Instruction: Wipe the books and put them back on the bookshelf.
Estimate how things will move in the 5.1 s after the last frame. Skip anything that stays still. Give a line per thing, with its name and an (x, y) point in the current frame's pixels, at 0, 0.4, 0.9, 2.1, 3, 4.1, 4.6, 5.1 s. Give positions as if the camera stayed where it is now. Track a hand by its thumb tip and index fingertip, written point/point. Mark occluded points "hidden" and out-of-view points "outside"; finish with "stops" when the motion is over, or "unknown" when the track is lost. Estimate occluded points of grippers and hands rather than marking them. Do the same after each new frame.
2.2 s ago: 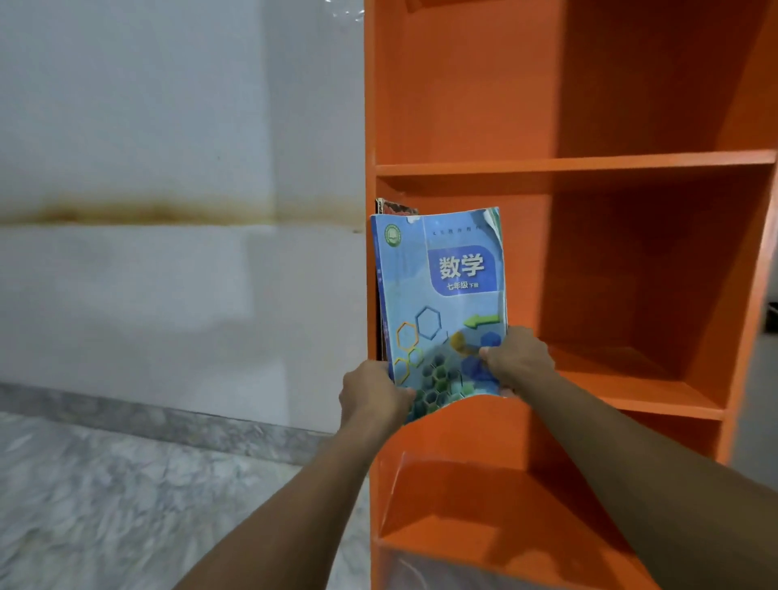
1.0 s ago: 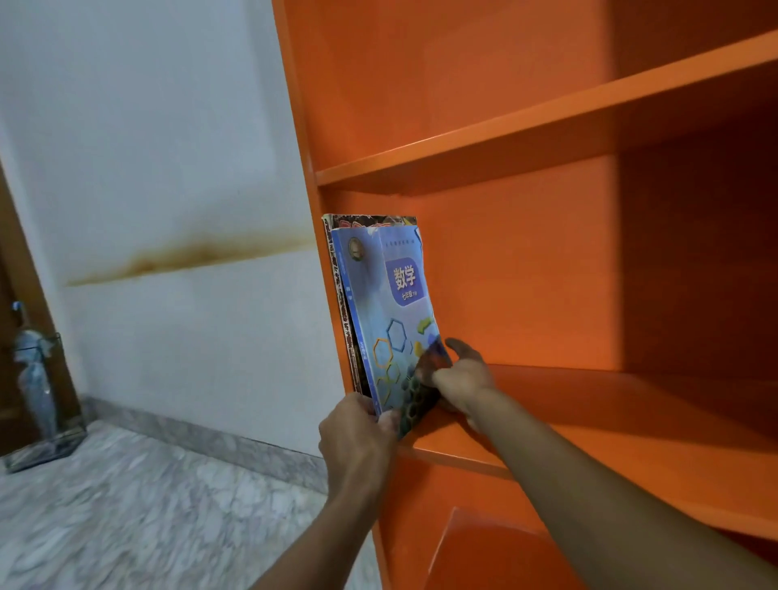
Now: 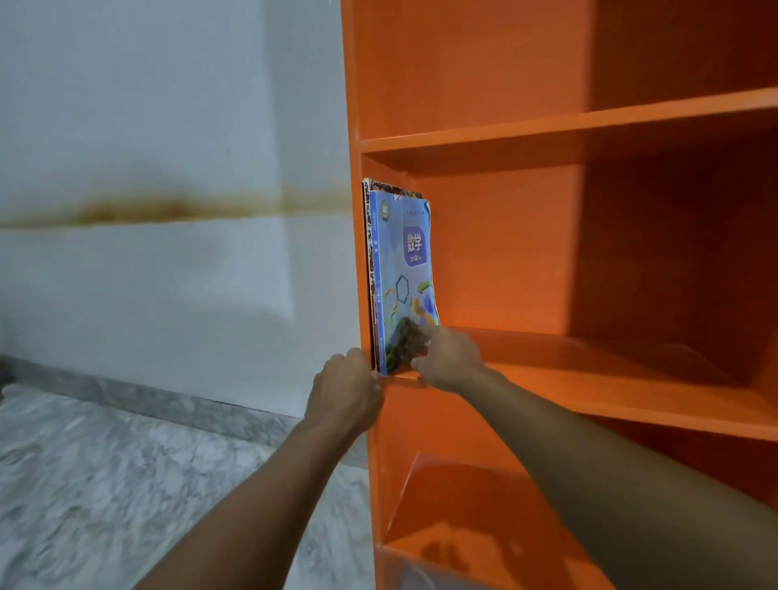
blue Chinese math textbook: (405, 280) (407, 300) stops
left hand: (374, 363)/(365, 369) (447, 461)/(438, 455) outside outside (523, 560)/(536, 552) (495, 543)/(531, 558) (492, 542)/(536, 571) (479, 527)/(519, 548)
right hand: (416, 359)/(414, 332) (518, 462)/(517, 412) outside outside outside outside/(621, 549) outside outside

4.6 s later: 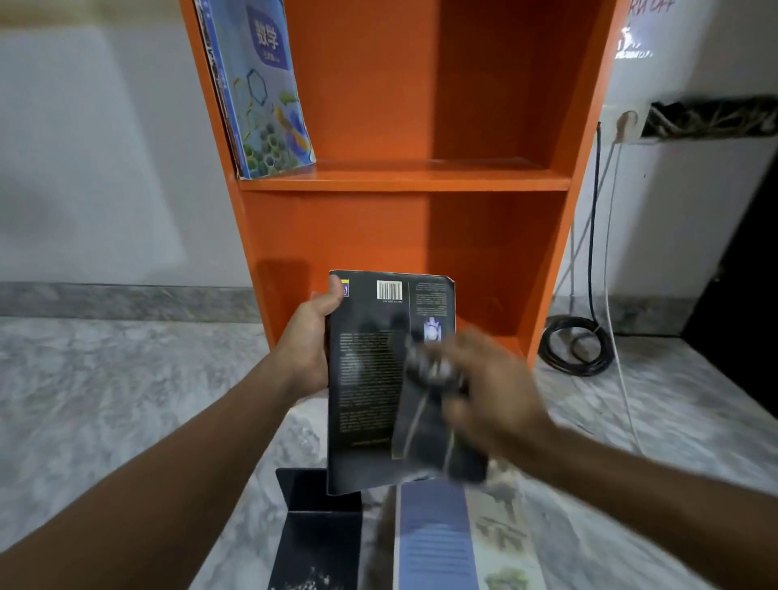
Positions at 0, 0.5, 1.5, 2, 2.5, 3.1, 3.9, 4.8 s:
black Cyber Law book: (387, 380) (382, 365) (401, 304) (410, 320) (385, 306) (395, 321) (369, 328) (387, 302)
dark plaid cloth: (434, 416) (419, 518) (385, 344) (482, 285) (467, 371) (406, 479) (401, 284) (394, 487)
left hand: (343, 275)/(381, 295) (332, 266)/(368, 284) (353, 239)/(379, 266) (356, 269)/(384, 291) (341, 249)/(350, 243) (358, 256)/(370, 255) (321, 256)/(355, 269) (336, 235)/(374, 245)
right hand: (441, 385)/(411, 342) (432, 523)/(392, 518) (357, 406)/(373, 307) (434, 320)/(442, 294) (475, 396)/(449, 374) (426, 471)/(388, 457) (420, 320)/(397, 255) (410, 489)/(380, 484)

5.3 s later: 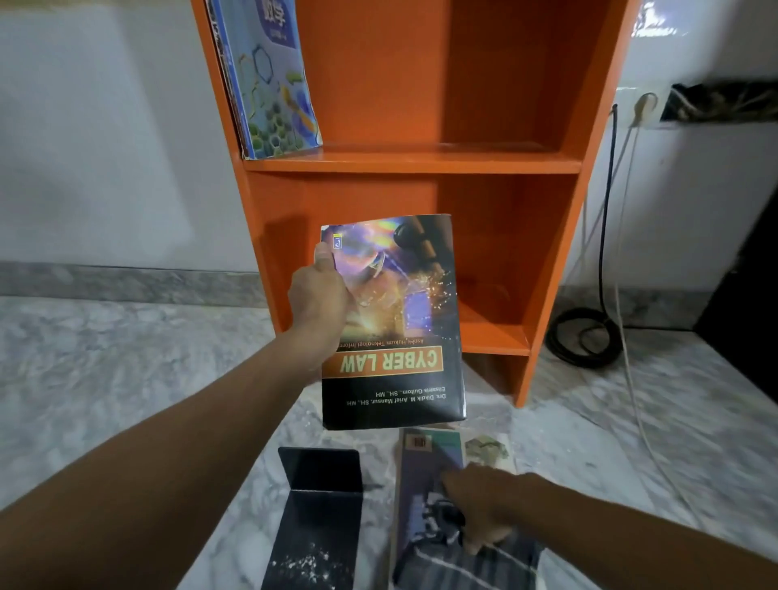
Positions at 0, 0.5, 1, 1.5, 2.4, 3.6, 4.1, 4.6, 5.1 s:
black Cyber Law book: (391, 324) (365, 279) (359, 293) (304, 140) (299, 26) (269, 35) (250, 19) (285, 95) (285, 95)
dark plaid cloth: (462, 553) (462, 518) stops
left hand: (315, 238)/(337, 270) (299, 302)/(297, 305) (349, 335)/(351, 322) (298, 257)/(303, 237) (281, 138)/(274, 144) (267, 136)/(259, 147) (245, 129)/(241, 151) (371, 225)/(357, 235) (413, 386)/(409, 385)
right hand: (472, 550)/(456, 493) (388, 311)/(389, 293) (375, 237)/(379, 192) (367, 217)/(365, 204) (334, 99)/(344, 94) (287, 134)/(291, 120) (291, 141)/(300, 126) (438, 222)/(443, 202) (442, 482)/(462, 435)

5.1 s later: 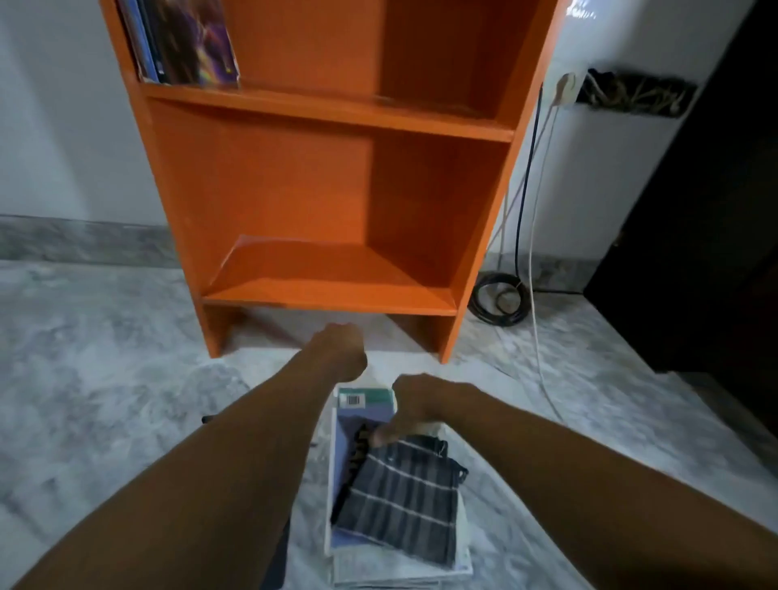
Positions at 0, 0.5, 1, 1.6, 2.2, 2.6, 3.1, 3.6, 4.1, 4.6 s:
blue and white Kolam Hias book: (362, 438) (401, 480) (404, 457) (391, 367) (375, 335) (384, 320) (394, 303) (390, 320) (383, 323) (376, 325)
dark plaid cloth: (401, 496) (452, 465) (459, 464) (457, 350) (397, 439) (384, 343) (392, 283) (408, 224) (430, 229) (452, 257)
left hand: (350, 350)/(345, 349) (350, 433)/(336, 430) (375, 406)/(380, 406) (342, 277)/(360, 295) (319, 243)/(342, 266) (327, 223)/(366, 254) (325, 196)/(364, 226) (329, 200)/(370, 232) (325, 209)/(358, 240) (314, 212)/(331, 240)
right hand: (379, 437)/(397, 393) (415, 460)/(431, 426) (418, 457)/(434, 431) (429, 343)/(434, 323) (393, 441)/(360, 423) (371, 372)/(335, 331) (381, 315)/(341, 258) (401, 260)/(375, 198) (416, 250)/(405, 194) (433, 271)/(422, 227)

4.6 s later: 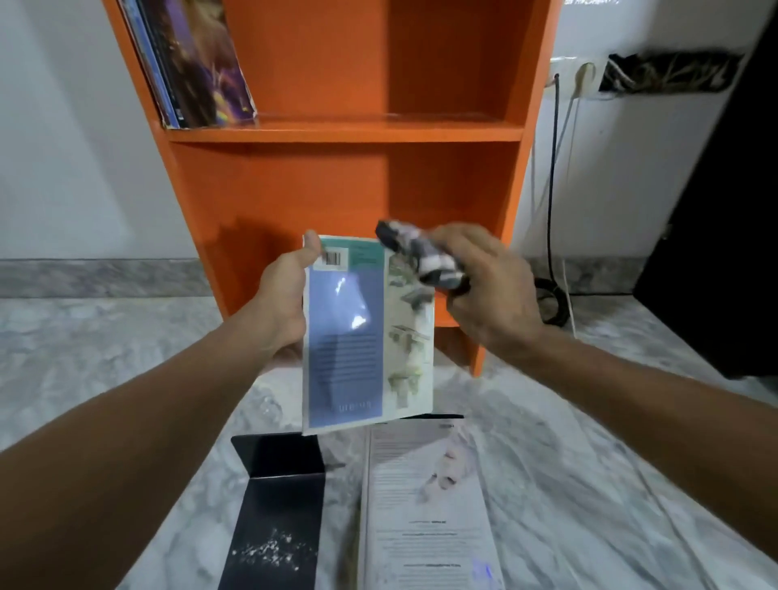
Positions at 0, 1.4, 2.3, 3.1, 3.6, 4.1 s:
blue and white Kolam Hias book: (368, 335) (358, 215) (364, 316) (362, 310) (374, 312) (375, 311)
dark plaid cloth: (422, 257) (397, 284) (382, 424) (398, 284) (395, 256) (420, 517)
left hand: (319, 228)/(341, 255) (389, 185)/(397, 226) (311, 193)/(347, 234) (312, 204)/(318, 234) (313, 200)/(319, 233) (279, 213)/(307, 247)
right hand: (440, 277)/(424, 233) (396, 314)/(404, 297) (386, 424)/(373, 395) (415, 306)/(386, 268) (414, 288)/(383, 239) (403, 502)/(387, 472)

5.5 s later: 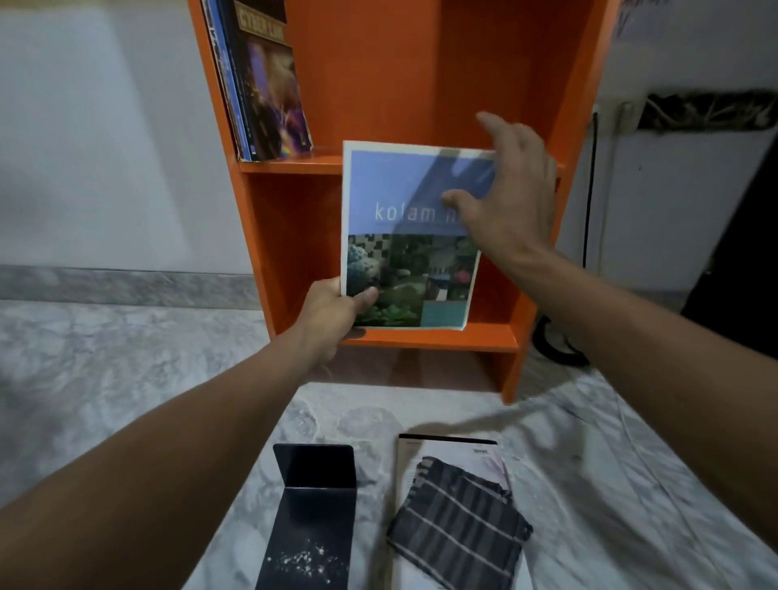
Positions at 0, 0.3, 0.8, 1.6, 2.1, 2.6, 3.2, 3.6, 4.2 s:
blue and white Kolam Hias book: (413, 236) (399, 216) (337, 108) (298, 107) (261, 102) (272, 97) (284, 104) stops
left hand: (376, 290)/(375, 284) (359, 267)/(353, 258) (285, 157)/(277, 161) (281, 120)/(277, 120) (268, 121)/(264, 136) (260, 114)/(254, 129) (306, 182)/(296, 199) (399, 305)/(396, 307) (399, 452)/(394, 454)
right hand: (444, 192)/(480, 121) (428, 266)/(448, 259) (364, 122)/(376, 115) (321, 107)/(336, 112) (282, 143)/(285, 122) (284, 147)/(291, 124) (362, 202)/(363, 192) (459, 373)/(469, 360) (448, 517)/(461, 474)

